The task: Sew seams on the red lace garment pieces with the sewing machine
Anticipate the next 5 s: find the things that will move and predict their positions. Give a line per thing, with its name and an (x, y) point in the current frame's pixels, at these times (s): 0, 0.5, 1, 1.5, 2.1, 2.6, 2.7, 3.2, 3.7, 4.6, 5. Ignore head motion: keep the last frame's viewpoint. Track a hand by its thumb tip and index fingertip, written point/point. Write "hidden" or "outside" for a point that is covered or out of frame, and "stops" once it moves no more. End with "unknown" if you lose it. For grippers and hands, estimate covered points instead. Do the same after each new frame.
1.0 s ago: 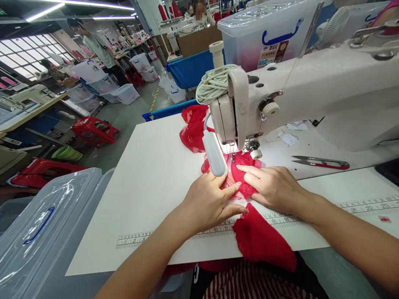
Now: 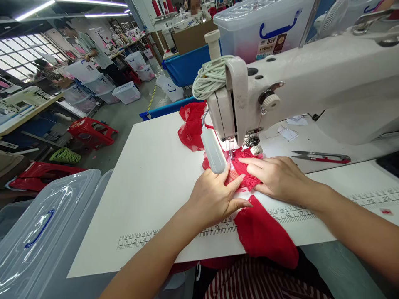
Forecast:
red lace garment piece: (243, 169) (242, 168) (241, 165) (239, 165) (239, 164) (238, 163) (237, 162) (237, 160) stops
left hand: (252, 205)/(239, 180) (248, 198)/(239, 176) (258, 212)/(239, 174) (259, 214)/(241, 176) (252, 200)/(236, 170) (238, 177)/(232, 174) (232, 173)/(229, 178) (228, 163)/(233, 165) (235, 166)/(235, 169) (255, 200)/(239, 174) (255, 202)/(239, 172)
right hand: (256, 178)/(246, 171) (257, 173)/(244, 167) (261, 170)/(247, 172) (260, 169)/(256, 179) (259, 166)/(254, 175) (253, 165)/(249, 171) (253, 166)/(249, 169) (242, 165)/(240, 167) (249, 163)/(246, 161) (254, 166)/(248, 173) (253, 167)/(248, 174)

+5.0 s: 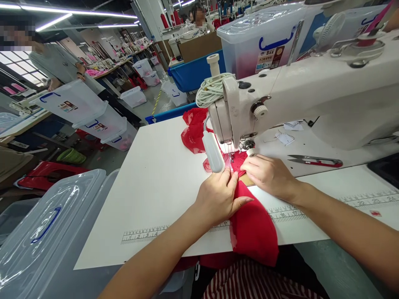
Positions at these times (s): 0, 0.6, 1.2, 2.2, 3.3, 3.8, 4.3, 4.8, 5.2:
red lace garment piece: (233, 162) (232, 162) (228, 160) (229, 157) (210, 162) stops
red mesh and lace garment piece: (253, 224) (252, 220) (249, 217) (250, 216) (244, 211) (246, 214) (240, 208) (262, 217) (260, 208)
left hand: (251, 200)/(237, 173) (251, 198)/(234, 168) (254, 202)/(235, 171) (254, 201)/(236, 171) (252, 230)/(237, 225) (234, 225)/(233, 235) (251, 241)/(254, 217) (252, 216)/(261, 226) (262, 238)/(271, 239)
right hand: (250, 169)/(246, 175) (250, 164)/(246, 170) (247, 167)/(239, 168) (247, 166)/(239, 169) (258, 181)/(256, 186) (254, 200)/(257, 194) (257, 203)/(259, 194) (264, 193)/(255, 204) (274, 181)/(272, 184)

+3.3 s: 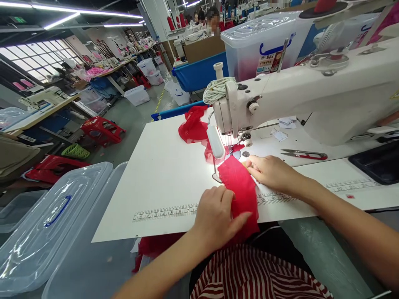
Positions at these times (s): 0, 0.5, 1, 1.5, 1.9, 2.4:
red mesh and lace garment piece: (239, 193) (241, 193) (237, 186) (253, 192) (254, 191) (247, 196)
left hand: (245, 207)/(233, 204) (230, 200)/(230, 209) (243, 210)/(246, 192) (244, 187)/(251, 197) (252, 206)/(260, 212) (235, 184)/(237, 190)
right hand: (252, 169)/(250, 173) (247, 183)/(250, 179) (249, 180)/(251, 175) (255, 174)/(248, 184) (265, 168)/(263, 171) (250, 180)/(256, 177)

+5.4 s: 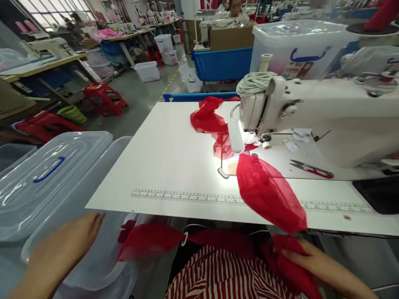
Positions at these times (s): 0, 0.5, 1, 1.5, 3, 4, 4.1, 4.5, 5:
red mesh and lace garment piece: (268, 191) (260, 188) (265, 191) (263, 194) (258, 197) stops
red mesh garment piece: (290, 262) (279, 246) stops
left hand: (111, 209)/(107, 222) (234, 183)/(229, 185) (254, 171)/(253, 175) (244, 190)/(243, 177) (243, 175)/(238, 179) (235, 173)/(243, 168) (235, 174)/(245, 171) (235, 160)/(226, 169) (239, 165)/(237, 166)
right hand: (281, 246)/(274, 248) (274, 200)/(271, 197) (274, 174)/(272, 174) (255, 167)/(259, 168) (252, 175)/(253, 177) (258, 172)/(257, 179) (257, 168)/(257, 177) (251, 164)/(246, 166) (255, 166)/(241, 161)

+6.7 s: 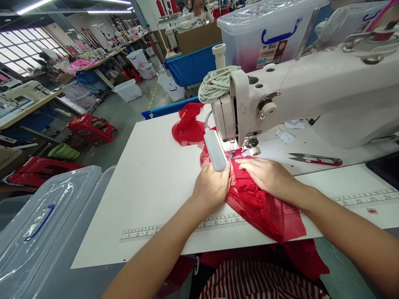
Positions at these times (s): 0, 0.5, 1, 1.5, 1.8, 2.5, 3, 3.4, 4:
red mesh and lace garment piece: (260, 201) (259, 199) (259, 198) (260, 197) (260, 197) (260, 195) (259, 191) (257, 189) (256, 192)
left hand: (230, 175)/(229, 169) (229, 174)/(228, 167) (228, 174)/(228, 165) (235, 182)/(231, 185) (244, 196)/(238, 174) (246, 200)/(238, 173) (243, 192)/(235, 168) (244, 193)/(235, 165) (248, 199)/(239, 174)
right hand: (252, 169)/(237, 169) (252, 168)/(236, 167) (252, 166)/(236, 165) (255, 174)/(242, 177) (258, 175)/(245, 178) (258, 174)/(245, 177) (258, 168)/(244, 171) (255, 165)/(240, 165) (255, 172)/(241, 176)

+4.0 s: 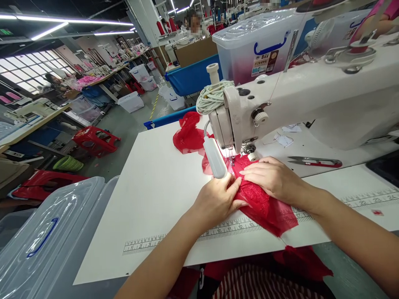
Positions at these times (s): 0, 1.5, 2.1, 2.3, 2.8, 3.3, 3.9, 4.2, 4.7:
red mesh and lace garment piece: (258, 197) (254, 191) (256, 191) (255, 190) (254, 191) (253, 191) (252, 187) stops
left hand: (251, 205)/(240, 180) (244, 197)/(235, 172) (247, 197)/(238, 192) (246, 196)/(239, 188) (250, 207)/(240, 179) (249, 205)/(239, 179) (246, 201)/(236, 176) (244, 197)/(236, 173) (243, 195)/(235, 187)
right hand: (256, 177)/(243, 182) (253, 171)/(241, 171) (256, 179)/(250, 188) (261, 179)/(262, 192) (256, 179)/(243, 180) (256, 179)/(244, 175) (256, 174)/(244, 175) (255, 172)/(249, 177) (257, 172)/(245, 176)

